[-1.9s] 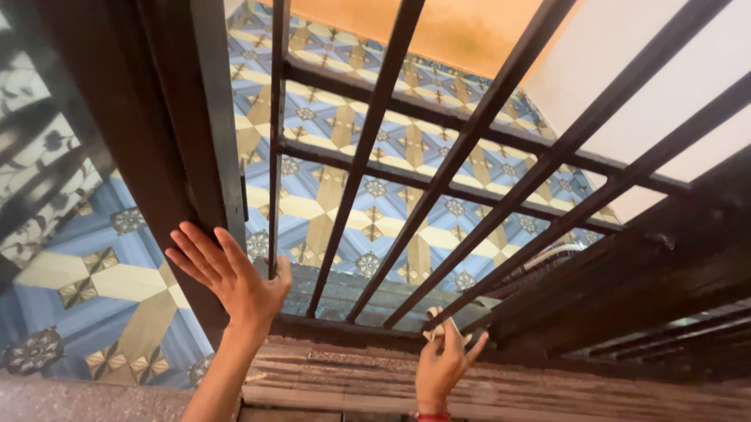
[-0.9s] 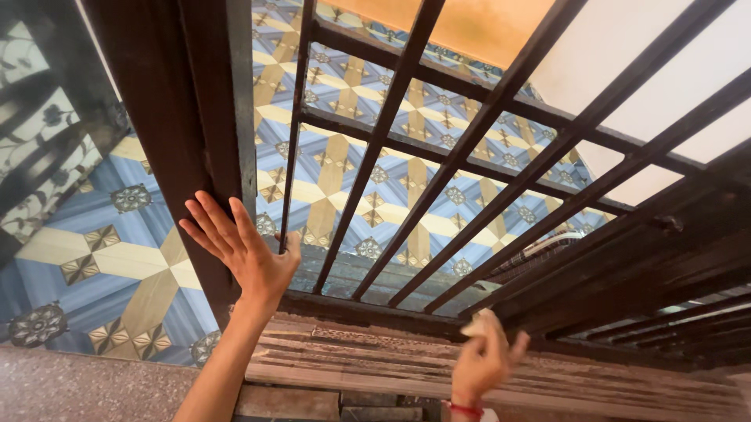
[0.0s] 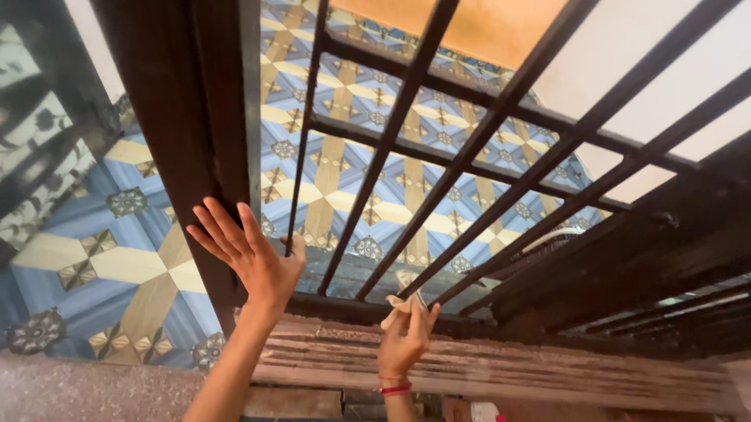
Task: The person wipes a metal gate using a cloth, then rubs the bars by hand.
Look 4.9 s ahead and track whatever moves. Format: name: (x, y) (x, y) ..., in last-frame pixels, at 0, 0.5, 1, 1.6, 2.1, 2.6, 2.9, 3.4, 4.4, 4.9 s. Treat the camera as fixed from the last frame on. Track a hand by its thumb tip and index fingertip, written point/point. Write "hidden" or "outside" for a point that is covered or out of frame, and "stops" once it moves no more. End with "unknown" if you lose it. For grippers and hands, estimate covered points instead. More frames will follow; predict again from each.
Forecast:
beige cloth: (405, 305) (381, 329) (361, 307) (338, 298) (328, 308) (323, 316) (310, 318) (295, 301) (314, 325) (294, 370)
left hand: (287, 226)/(240, 204) (294, 230)/(239, 207) (291, 232)/(240, 212) (297, 265)/(265, 230) (266, 316)/(262, 279) (253, 368)/(258, 319) (234, 401)/(232, 353) (255, 342)/(272, 298) (252, 374)/(266, 327) (295, 409)/(287, 351)
right hand: (406, 308)/(413, 294) (396, 342)/(402, 318) (362, 315)/(364, 290) (334, 305)/(336, 280) (325, 319)/(323, 295) (328, 330)/(320, 309) (320, 314)/(316, 295) (287, 311)/(302, 281) (324, 317)/(320, 289) (308, 358)/(305, 343)

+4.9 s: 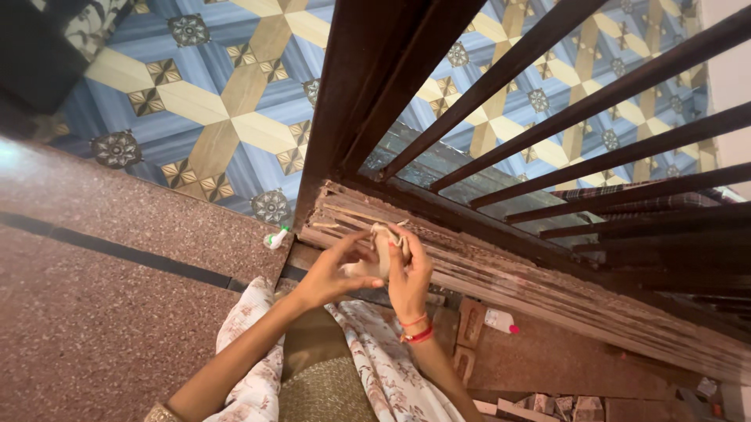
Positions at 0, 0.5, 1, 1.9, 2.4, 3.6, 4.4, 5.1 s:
beige cloth: (379, 250) (372, 260) (382, 206) (408, 212) (409, 206) (417, 170) (467, 189) (418, 166)
left hand: (378, 284)/(373, 231) (357, 243)/(346, 234) (348, 198)/(354, 186) (378, 195)/(360, 175) (379, 181)/(367, 181) (434, 219)/(432, 195) (472, 239)/(476, 207) (424, 221)/(422, 176)
right hand: (393, 242)/(391, 227) (390, 265)/(397, 263) (411, 209)/(421, 204) (453, 214)/(471, 217) (453, 206)/(467, 215) (431, 223)/(450, 184) (468, 241)/(503, 202) (428, 227)/(441, 185)

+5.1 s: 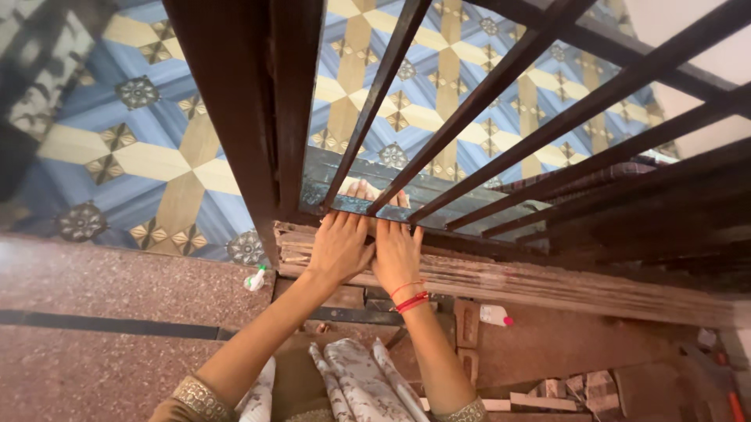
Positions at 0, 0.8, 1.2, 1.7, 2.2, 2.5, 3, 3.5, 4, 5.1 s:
beige cloth: (359, 191) (373, 193) (365, 191) (362, 188) (380, 196) (422, 203) (425, 203) (451, 207) (387, 198) (451, 207)
left hand: (375, 243)/(364, 200) (379, 229)/(367, 182) (375, 234)/(367, 191) (372, 232)/(373, 190) (393, 249)/(394, 212) (431, 254)/(429, 223) (443, 252)/(453, 218) (459, 256)/(460, 232) (398, 248)/(392, 211) (457, 250)/(457, 228)
right hand: (381, 248)/(384, 205) (382, 242)/(385, 224) (381, 242)/(388, 201) (379, 244)/(386, 204) (398, 256)/(405, 210) (433, 262)/(450, 216) (438, 266)/(462, 224) (456, 265)/(484, 225) (398, 258)/(414, 210) (454, 260)/(469, 227)

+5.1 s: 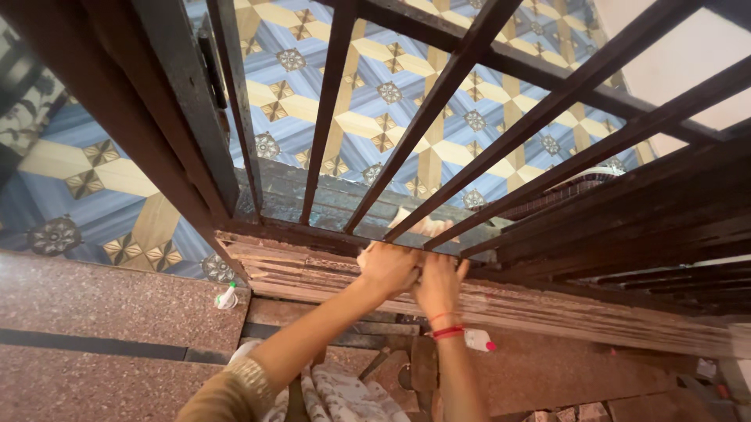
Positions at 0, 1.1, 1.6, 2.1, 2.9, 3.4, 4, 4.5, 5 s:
beige cloth: (411, 224) (418, 227) (393, 222) (340, 214) (327, 206) (391, 219) (388, 213) (312, 200) (324, 208)
left hand: (414, 267)/(417, 245) (424, 270)/(438, 233) (394, 268)/(408, 237) (344, 250)/(347, 239) (343, 249)/(329, 208) (415, 261)/(404, 221) (392, 254)/(391, 216) (317, 246)/(311, 231) (337, 270)/(328, 223)
right hand: (415, 279)/(431, 245) (420, 284)/(451, 241) (393, 274)/(420, 235) (344, 253)/(351, 215) (329, 261)/(336, 221) (405, 264)/(404, 236) (391, 261)/(398, 223) (320, 254)/(320, 205) (347, 277)/(339, 222)

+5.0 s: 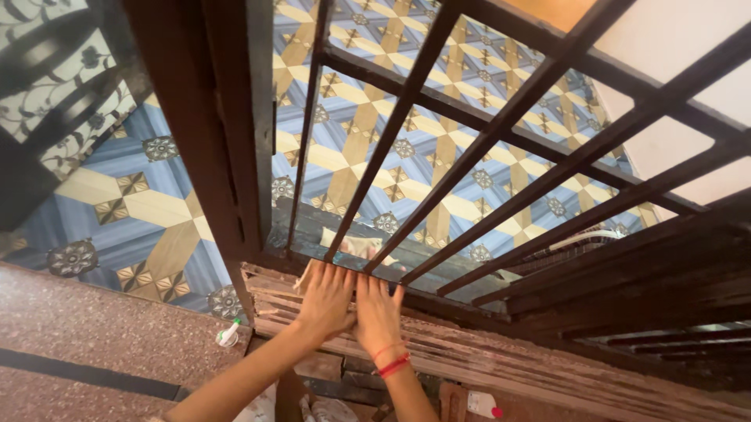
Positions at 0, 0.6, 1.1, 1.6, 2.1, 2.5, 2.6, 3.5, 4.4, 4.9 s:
beige cloth: (347, 245) (411, 265) (380, 256) (331, 240) (355, 249) (412, 268) (415, 266) (450, 271) (373, 252) (337, 243)
left hand: (354, 306)/(349, 259) (416, 330)/(419, 285) (371, 310)/(379, 267) (323, 286)/(325, 240) (348, 299)/(349, 255) (395, 309)/(407, 266) (406, 316)/(418, 275) (440, 313)/(460, 275) (357, 294)/(368, 247) (324, 290)/(330, 245)
right hand: (364, 313)/(362, 259) (409, 337)/(431, 289) (379, 314)/(389, 265) (329, 284)/(337, 242) (356, 299)/(359, 257) (404, 326)/(413, 281) (408, 333)/(427, 283) (434, 324)/(462, 281) (362, 304)/(373, 253) (332, 294)/(341, 244)

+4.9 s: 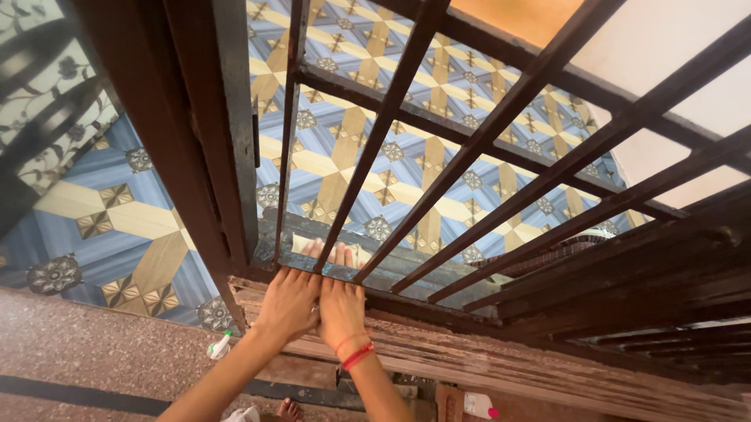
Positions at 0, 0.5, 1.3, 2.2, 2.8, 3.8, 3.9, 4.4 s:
beige cloth: (329, 251) (317, 250) (331, 256) (352, 261) (367, 257) (431, 281) (438, 280) (454, 283)
left hand: (317, 299)/(321, 253) (305, 301)/(307, 266) (321, 312)/(321, 268) (343, 314)/(343, 274) (364, 303)/(372, 258) (422, 333)/(433, 298) (432, 330)/(447, 290) (454, 310)/(467, 275)
right hand: (325, 303)/(333, 252) (316, 299)/(316, 257) (329, 321)/(330, 270) (349, 321)/(351, 276) (373, 314)/(381, 262) (426, 335)/(447, 293) (429, 344)/(450, 298) (447, 328)/(452, 314)

